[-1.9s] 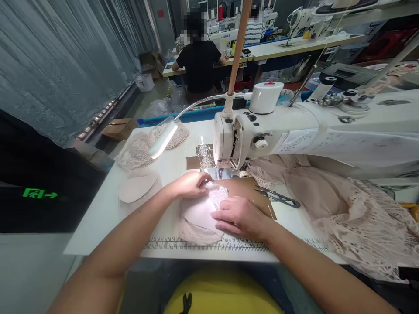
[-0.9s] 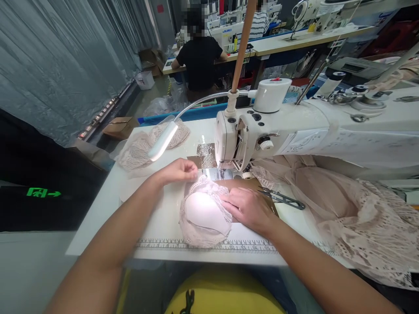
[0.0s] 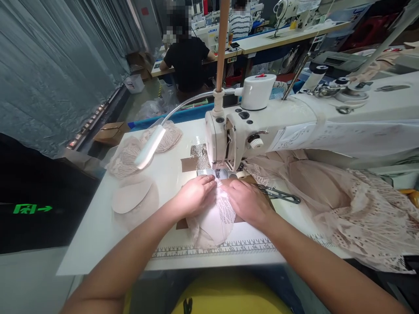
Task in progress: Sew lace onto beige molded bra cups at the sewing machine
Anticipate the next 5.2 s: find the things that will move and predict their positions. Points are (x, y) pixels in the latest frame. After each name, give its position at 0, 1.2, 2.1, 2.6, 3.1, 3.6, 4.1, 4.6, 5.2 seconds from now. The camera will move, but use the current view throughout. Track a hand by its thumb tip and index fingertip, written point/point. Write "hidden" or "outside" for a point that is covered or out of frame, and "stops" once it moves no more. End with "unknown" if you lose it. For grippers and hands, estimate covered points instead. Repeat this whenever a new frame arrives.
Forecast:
beige bra cup with lace: (211, 213) (197, 198) (195, 196) (196, 198) (198, 199) (198, 195) (196, 182) (193, 177) (193, 178)
left hand: (215, 195)/(218, 184) (206, 196)/(206, 200) (214, 207)/(220, 204) (210, 199)/(219, 189) (206, 198)/(216, 189) (206, 195)/(217, 182) (206, 184)/(215, 175) (206, 183)/(217, 178) (204, 179)/(208, 175)
right hand: (231, 192)/(222, 189) (229, 197)/(219, 197) (236, 209)/(223, 205) (238, 208)/(226, 206) (237, 208)/(225, 205) (236, 205)/(227, 204) (231, 193)/(224, 193) (230, 189)/(219, 182) (230, 185)/(220, 180)

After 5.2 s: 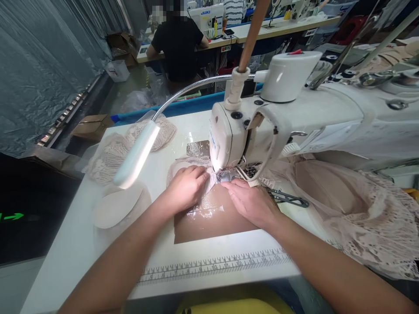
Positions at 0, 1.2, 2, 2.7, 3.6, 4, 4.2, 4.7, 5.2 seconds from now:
beige bra cup with lace: (191, 181) (200, 198) (197, 186) (193, 184) stops
left hand: (204, 184)/(208, 178) (207, 195)/(218, 183) (210, 192)/(220, 184) (211, 196)/(212, 190) (211, 197)/(221, 191) (214, 199)/(219, 189) (214, 197)/(216, 191) (214, 198)/(219, 190) (216, 199)/(220, 189)
right hand: (234, 190)/(222, 184) (231, 192)/(221, 187) (232, 193)/(221, 192) (233, 189)/(222, 183) (235, 198)/(220, 194) (233, 194)/(220, 188) (232, 198)/(220, 197) stops

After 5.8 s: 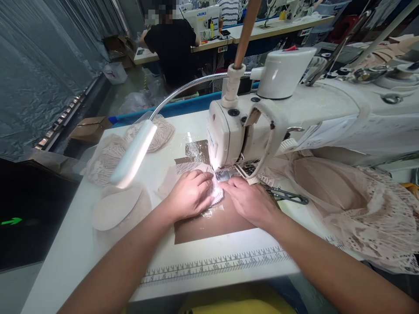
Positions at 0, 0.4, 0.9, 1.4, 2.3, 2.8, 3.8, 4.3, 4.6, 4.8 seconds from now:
beige bra cup with lace: (189, 183) (187, 183) (186, 181) (186, 181) (180, 173) (179, 172) (168, 169) stops
beige bra cup with lace: (121, 211) (121, 211) (121, 211) (121, 211) (121, 211) (121, 211) (215, 221) (213, 220) (211, 219) (208, 217)
left hand: (214, 198)/(214, 185) (217, 203)/(221, 198) (217, 206)/(220, 199) (220, 206)/(223, 203) (202, 180)/(208, 173) (181, 178)/(176, 165) (206, 193)/(205, 195) (219, 202)/(221, 196) (219, 204)/(218, 185) (218, 202)/(218, 183)
right hand: (233, 191)/(220, 186) (230, 197)/(220, 197) (233, 191)/(220, 186) (230, 195)/(222, 196) (230, 191)/(218, 185) (229, 193)/(218, 188) (229, 203)/(230, 209) (227, 199)/(222, 194) (226, 197)/(221, 190) (226, 196)/(222, 190)

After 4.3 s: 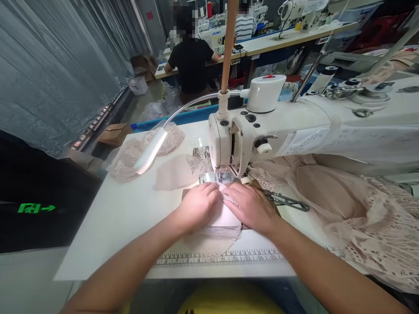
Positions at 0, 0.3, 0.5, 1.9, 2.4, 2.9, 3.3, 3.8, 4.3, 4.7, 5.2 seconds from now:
beige bra cup with lace: (214, 218) (212, 218) (210, 215) (199, 200) (199, 198) (200, 198) (200, 196) (201, 194) (200, 189) (199, 185) (199, 185)
left hand: (219, 201)/(222, 195) (219, 202)/(219, 185) (218, 201)/(220, 184) (212, 190)/(216, 185) (213, 196)/(223, 190) (214, 193)/(222, 185) (211, 194)/(220, 187) (211, 195)/(221, 186) (211, 191)/(218, 179) (210, 205)/(216, 187) (202, 187)/(197, 196)
right hand: (227, 199)/(223, 195) (226, 197)/(223, 191) (226, 196)/(223, 191) (232, 192)/(221, 189) (232, 191)/(221, 188) (233, 189)/(222, 186) (230, 191)/(222, 192) (230, 191)/(221, 190) (231, 191)/(220, 186) (232, 194)/(220, 192) (230, 197)/(217, 197)

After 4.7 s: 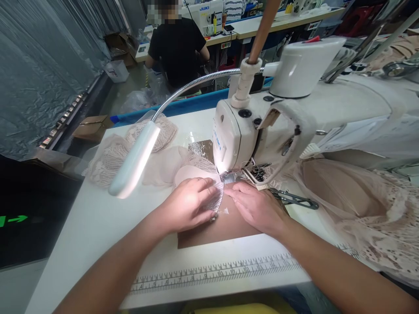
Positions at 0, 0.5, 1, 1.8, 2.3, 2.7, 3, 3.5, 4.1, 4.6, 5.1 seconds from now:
beige bra cup with lace: (198, 188) (199, 187) (197, 188) (198, 189) (198, 187) (198, 187) (198, 187) (198, 187) (200, 186) (199, 181) (197, 178)
left hand: (215, 213)/(220, 190) (204, 193)/(198, 203) (203, 229)/(217, 221) (217, 206)/(224, 190) (214, 204)/(221, 193) (215, 211)/(222, 203) (215, 215)/(224, 207) (216, 217)/(224, 210) (216, 198)/(223, 189) (217, 199)/(224, 190) (214, 193)/(223, 187)
right hand: (238, 196)/(223, 194) (235, 200)/(220, 200) (236, 199)/(221, 196) (237, 197)/(224, 193) (238, 199)/(224, 197) (236, 212)/(222, 210) (234, 215)/(224, 212) (237, 210)/(223, 208) (237, 210)/(229, 212) (236, 200)/(227, 201) (238, 192)/(226, 189)

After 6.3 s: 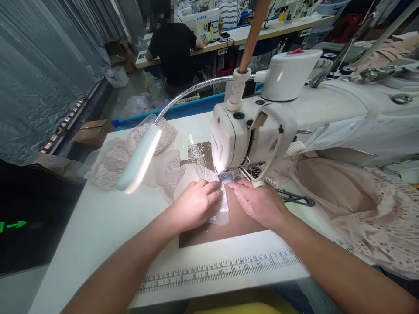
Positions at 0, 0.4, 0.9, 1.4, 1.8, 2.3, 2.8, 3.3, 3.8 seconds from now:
beige bra cup with lace: (202, 194) (203, 196) (202, 194) (201, 189) (199, 185) (195, 174) (186, 173) (211, 238) (205, 230)
black scissors: (292, 197) (292, 197) (292, 197) (292, 197) (292, 197) (292, 197) (292, 197) (279, 195) (290, 207)
left hand: (220, 202)/(224, 192) (219, 205)/(225, 195) (219, 203)/(224, 192) (219, 199)/(222, 187) (213, 196)/(221, 185) (209, 187)/(214, 175) (197, 181)/(204, 177) (214, 236)/(225, 218) (205, 203)/(204, 200)
right hand: (239, 189)/(229, 185) (237, 193)/(226, 192) (231, 205)/(226, 205) (232, 202)/(226, 199) (231, 201)/(225, 198) (229, 195)/(221, 189) (241, 203)/(230, 195) (295, 200)/(277, 195) (287, 211)/(271, 198)

